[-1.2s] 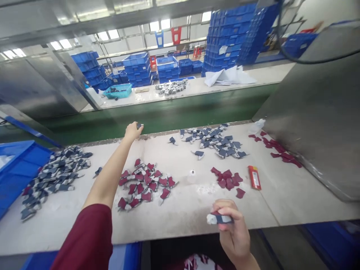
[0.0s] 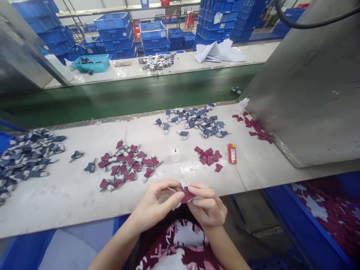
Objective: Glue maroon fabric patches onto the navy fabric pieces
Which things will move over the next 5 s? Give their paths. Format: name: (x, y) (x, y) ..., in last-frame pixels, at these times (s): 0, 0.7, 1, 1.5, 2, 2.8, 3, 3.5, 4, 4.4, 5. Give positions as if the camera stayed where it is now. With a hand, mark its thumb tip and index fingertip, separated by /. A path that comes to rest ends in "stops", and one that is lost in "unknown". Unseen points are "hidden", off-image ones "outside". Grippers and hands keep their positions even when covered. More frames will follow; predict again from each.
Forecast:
translucent glue bottle: (175, 155) (175, 155) (175, 155) (195, 175) (211, 180) (220, 187) (217, 186) (217, 181) (217, 185) (209, 183) (208, 181)
navy piece with maroon patch: (184, 194) (112, 157) hidden hidden hidden hidden hidden hidden hidden hidden hidden
navy fabric piece: (159, 122) (159, 122) (159, 122) (156, 122) (176, 157) hidden hidden hidden hidden hidden hidden
navy fabric piece: (236, 90) (236, 90) (236, 90) (236, 90) (236, 90) (236, 90) (236, 90) (200, 80) (183, 157) (180, 175) (181, 175)
left hand: (186, 195)/(187, 195) (112, 158)/(116, 154) (130, 136)/(131, 130) (157, 127)/(158, 125) (186, 159)/(177, 154) (58, 114)/(39, 103) (126, 96)/(120, 85) (182, 97)/(187, 95) (175, 156)/(178, 157) (174, 175)/(177, 175) (175, 176)/(177, 175)
right hand: (187, 197)/(187, 205) (173, 175)/(170, 170) (169, 171)/(168, 157) (185, 171)/(191, 163) (202, 178)/(207, 168) (206, 182)/(215, 176) (206, 181)/(212, 175) (211, 177)/(215, 170) (207, 180)/(215, 175) (200, 180)/(202, 177) (200, 176)/(201, 175)

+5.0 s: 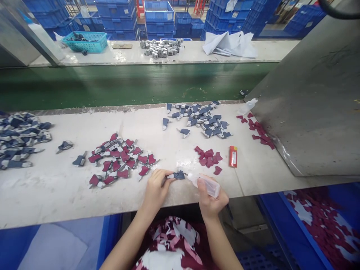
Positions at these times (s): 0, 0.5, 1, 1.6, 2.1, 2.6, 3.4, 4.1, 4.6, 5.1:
translucent glue bottle: (206, 184) (209, 189) (203, 186) hidden hidden (191, 160) (185, 157) stops
maroon fabric patch: hidden hidden hidden hidden hidden hidden (206, 161) (177, 178) (175, 179) (181, 186)
left hand: (172, 176)/(174, 176) (173, 176)/(175, 176) (173, 177)/(174, 176) (172, 177)/(174, 176) (172, 176)/(175, 176) (172, 178)/(174, 177) (171, 179)/(173, 178) (171, 180)/(173, 180) (173, 179)/(171, 173) (178, 185)/(180, 179)

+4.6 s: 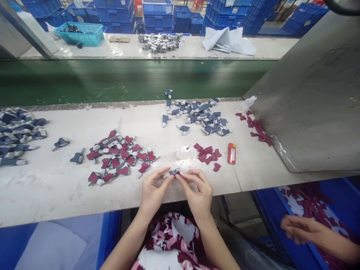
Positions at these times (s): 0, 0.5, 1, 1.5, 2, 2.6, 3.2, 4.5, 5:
navy fabric piece: (174, 173) (180, 179) (181, 180) (181, 180) (182, 178) (176, 184) (174, 188) hidden hidden
navy fabric piece: (168, 94) (168, 94) (168, 94) (168, 94) (168, 94) (168, 94) (168, 94) (79, 95) (142, 151)
maroon fabric patch: (175, 175) (181, 183) (181, 185) (182, 184) (180, 182) (177, 183) (175, 186) hidden hidden
left hand: (173, 176)/(171, 170) (179, 182)/(180, 176) (178, 184)/(181, 178) (178, 185)/(180, 179) (175, 184)/(180, 176) (173, 185)/(179, 184) (176, 185)/(175, 186) (90, 95)/(84, 91) (140, 136)/(143, 145)
right hand: (180, 176)/(178, 174) (186, 180)/(181, 174) (185, 183)/(183, 174) (186, 181)/(182, 175) (180, 179)/(180, 173) (182, 182)/(172, 181) (181, 187)/(174, 191) (128, 191)/(121, 174) (170, 169)/(170, 160)

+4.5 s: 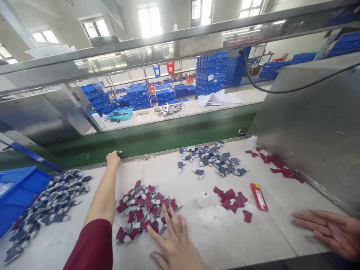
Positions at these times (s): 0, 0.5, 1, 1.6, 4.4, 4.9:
translucent glue bottle: (204, 200) (204, 200) (216, 214) (234, 236) (236, 242) (248, 247)
navy fabric piece: (119, 154) (167, 199) (203, 224) stops
left hand: (125, 152)/(122, 150) (164, 184)/(166, 192) (199, 229)/(201, 222) (200, 227)/(201, 225) (201, 229)/(202, 225) (202, 229)/(202, 225)
right hand: (154, 253)/(148, 227) (196, 221)/(193, 208) unknown

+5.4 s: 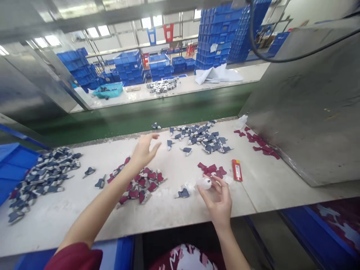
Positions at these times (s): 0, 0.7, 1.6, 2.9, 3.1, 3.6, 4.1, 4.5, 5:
navy fabric piece: (183, 194) (183, 194) (184, 192) (187, 202) (186, 202) (185, 201) (185, 199) (184, 200) (184, 212)
navy fabric piece: (156, 126) (169, 128) hidden hidden hidden hidden hidden hidden hidden
maroon fabric patch: hidden hidden (209, 199) (188, 205) (188, 204) (187, 203) (187, 202) (187, 202) (186, 211)
left hand: (159, 144)/(160, 137) (168, 129)/(168, 128) (183, 196)/(183, 191) (189, 207)/(189, 202) (189, 207)/(190, 201) (188, 207)/(190, 201) (187, 204)/(189, 198) (181, 203)/(188, 195) (184, 211)/(188, 217)
right hand: (200, 187)/(210, 179) (215, 192)/(214, 183) (210, 198)/(213, 200) (192, 207)/(189, 201) (192, 204)/(188, 200) (191, 201)/(187, 201) (190, 200)/(187, 199) (192, 198)/(187, 198) (187, 217)/(185, 210)

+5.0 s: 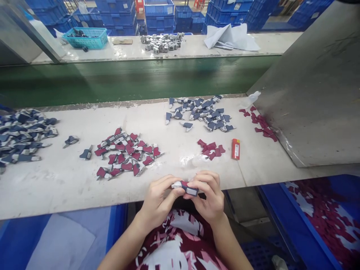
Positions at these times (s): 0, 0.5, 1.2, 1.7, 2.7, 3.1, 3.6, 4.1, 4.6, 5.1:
translucent glue bottle: (198, 160) (198, 160) (198, 160) (198, 160) (198, 160) (198, 160) (205, 160) (218, 186) (218, 180) (212, 179)
navy fabric piece: (186, 188) (187, 191) (185, 180) (186, 178) (185, 176) (111, 150) hidden hidden hidden hidden
navy fabric piece: (168, 117) (168, 117) (168, 117) (168, 117) (168, 117) (168, 117) (168, 117) (169, 127) (184, 168) (184, 169)
maroon fabric patch: (186, 186) (190, 189) (187, 181) (188, 180) (186, 178) (115, 150) hidden hidden hidden hidden
left hand: (184, 186)/(186, 191) (185, 187)/(190, 191) (178, 183)/(186, 177) (180, 185)/(188, 173) (181, 180)/(186, 175) (114, 146)/(120, 147) (164, 121)/(157, 112) (168, 128)/(169, 120) (186, 173)/(188, 160) (184, 173)/(188, 161)
right hand: (186, 191)/(185, 185) (186, 191)/(193, 182) (190, 192)/(192, 167) (190, 184)/(188, 170) (185, 180)/(184, 169) (199, 174)/(200, 166) (189, 167)/(195, 153) (204, 180)/(217, 177) (208, 175)/(207, 172) (204, 174)/(203, 171)

